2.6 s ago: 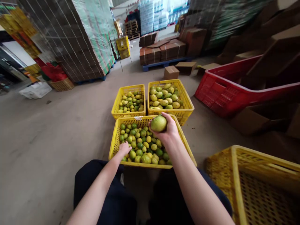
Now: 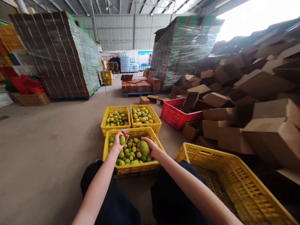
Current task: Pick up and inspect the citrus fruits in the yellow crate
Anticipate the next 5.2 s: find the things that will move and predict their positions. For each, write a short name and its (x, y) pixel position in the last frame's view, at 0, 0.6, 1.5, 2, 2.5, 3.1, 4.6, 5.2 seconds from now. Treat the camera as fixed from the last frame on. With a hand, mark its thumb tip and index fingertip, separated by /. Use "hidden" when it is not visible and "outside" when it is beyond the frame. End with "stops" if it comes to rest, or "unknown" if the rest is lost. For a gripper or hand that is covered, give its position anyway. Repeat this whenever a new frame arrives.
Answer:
small round green citrus: (122, 139) (121, 145) (126, 140) (128, 141) (129, 141) (132, 143) (128, 143) (128, 143)
left hand: (123, 134)/(124, 133) (124, 139)/(124, 137) (127, 134)/(129, 135) (126, 137)/(128, 136) (128, 136)/(129, 136) (131, 139)/(131, 138) (128, 137)/(128, 136) (129, 137)/(129, 137)

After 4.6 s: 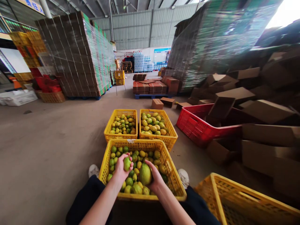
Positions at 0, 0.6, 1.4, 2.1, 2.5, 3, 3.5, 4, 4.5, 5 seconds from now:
large oblong green citrus: (145, 174) (145, 175) (145, 174) (145, 174) (146, 168) stops
left hand: (128, 155)/(128, 154) (130, 156)/(130, 156) (128, 156)/(128, 156) (129, 156)/(129, 156) (128, 156)/(130, 155) (128, 156)/(132, 154) (131, 154)/(133, 157) (132, 157)/(135, 159) (133, 153)/(134, 156) (133, 157)/(136, 160)

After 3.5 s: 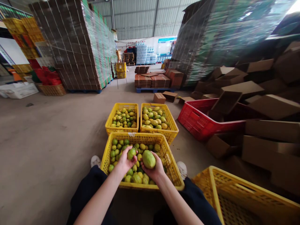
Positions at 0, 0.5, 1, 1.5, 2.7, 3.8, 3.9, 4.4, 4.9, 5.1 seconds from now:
left hand: (132, 147)/(134, 149) (133, 149)/(136, 151) (134, 146)/(135, 149) (134, 150)/(137, 153) (139, 150)/(138, 147) (141, 156)/(137, 150) (140, 155)/(137, 151) (140, 155)/(137, 151) (131, 146)/(135, 147) (131, 148)/(135, 147)
right hand: (150, 152)/(146, 154) (147, 152)/(144, 153) (147, 150)/(143, 153) (147, 150)/(143, 154) (144, 153)/(145, 151) (141, 161)/(147, 148) (141, 161)/(147, 149) (141, 159)/(146, 149) (147, 149)/(143, 149) (149, 150)/(143, 150)

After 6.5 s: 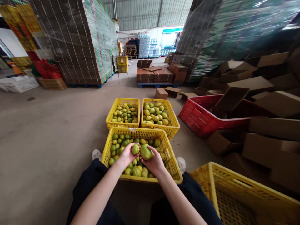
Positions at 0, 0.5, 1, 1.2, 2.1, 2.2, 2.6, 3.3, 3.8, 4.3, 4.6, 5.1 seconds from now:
large oblong green citrus: (146, 153) (146, 153) (146, 152) (146, 152) (146, 153) (146, 153) (148, 150) (145, 147) (143, 155) (149, 155) (155, 152) (151, 155)
small round green citrus: (135, 149) (135, 149) (136, 149) (136, 149) (136, 149) (135, 149) (135, 146) (134, 144) (132, 147) (131, 147) (128, 148) (126, 150)
left hand: (135, 144)/(138, 144) (135, 144)/(138, 143) (135, 143)/(138, 142) (135, 143)/(138, 143) (136, 144)/(138, 142) (136, 143)/(138, 142) (140, 146)/(136, 140) (139, 145)/(136, 139) (131, 139)/(136, 141) (131, 140)/(134, 143) (128, 141)/(129, 139) (125, 141)/(125, 141)
right hand: (147, 147)/(142, 148) (147, 147)/(143, 147) (147, 147)/(144, 147) (147, 147)/(143, 148) (147, 147)/(144, 148) (147, 147)/(144, 148) (146, 146)/(151, 143) (141, 151)/(146, 142) (143, 148)/(141, 148) (151, 146)/(142, 146) (157, 147)/(151, 140) (153, 147)/(149, 142)

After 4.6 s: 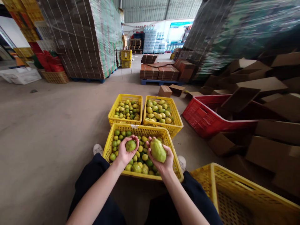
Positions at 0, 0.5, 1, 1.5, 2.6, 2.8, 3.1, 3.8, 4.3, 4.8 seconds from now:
large oblong green citrus: (158, 151) (155, 153) (153, 153) (154, 152) (153, 151) (151, 149) (154, 149) (152, 149) (152, 148) (152, 145)
small round green citrus: (131, 146) (128, 147) (129, 145) (128, 144) (129, 143) (130, 141) (131, 139) (133, 140) (135, 140) (136, 139)
left hand: (131, 138)/(133, 137) (128, 138)/(128, 138) (127, 137)/(129, 135) (126, 137)/(131, 130) (126, 137)/(130, 131) (126, 138)/(130, 132) (128, 137)/(130, 135) (130, 136)/(133, 136) (134, 137)/(135, 136) (140, 142)/(135, 132)
right hand: (161, 145)/(155, 138) (157, 145)/(152, 141) (156, 146)/(152, 141) (157, 146)/(152, 140) (156, 145)/(151, 139) (156, 143)/(152, 140) (157, 143)/(153, 142) (155, 145)/(150, 143) (154, 143)/(151, 142) (146, 150)/(156, 138)

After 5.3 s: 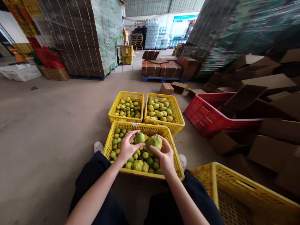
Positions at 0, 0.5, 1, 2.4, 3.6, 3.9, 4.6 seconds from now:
large oblong green citrus: (154, 145) (158, 149) (152, 152) (157, 145) (151, 108) stops
small round green citrus: (139, 138) (134, 138) (134, 142) hidden hidden hidden hidden
left hand: (143, 143)/(140, 131) (134, 135)/(139, 132) (133, 134)/(139, 137) (126, 114)/(127, 115) (125, 153)/(122, 150) (125, 155)/(123, 148) (141, 135)/(138, 140)
right hand: (152, 146)/(156, 135) (160, 140)/(154, 139) (153, 141)/(149, 143) (160, 143)/(160, 141) (145, 146)/(145, 145) (141, 162)/(141, 155) unknown

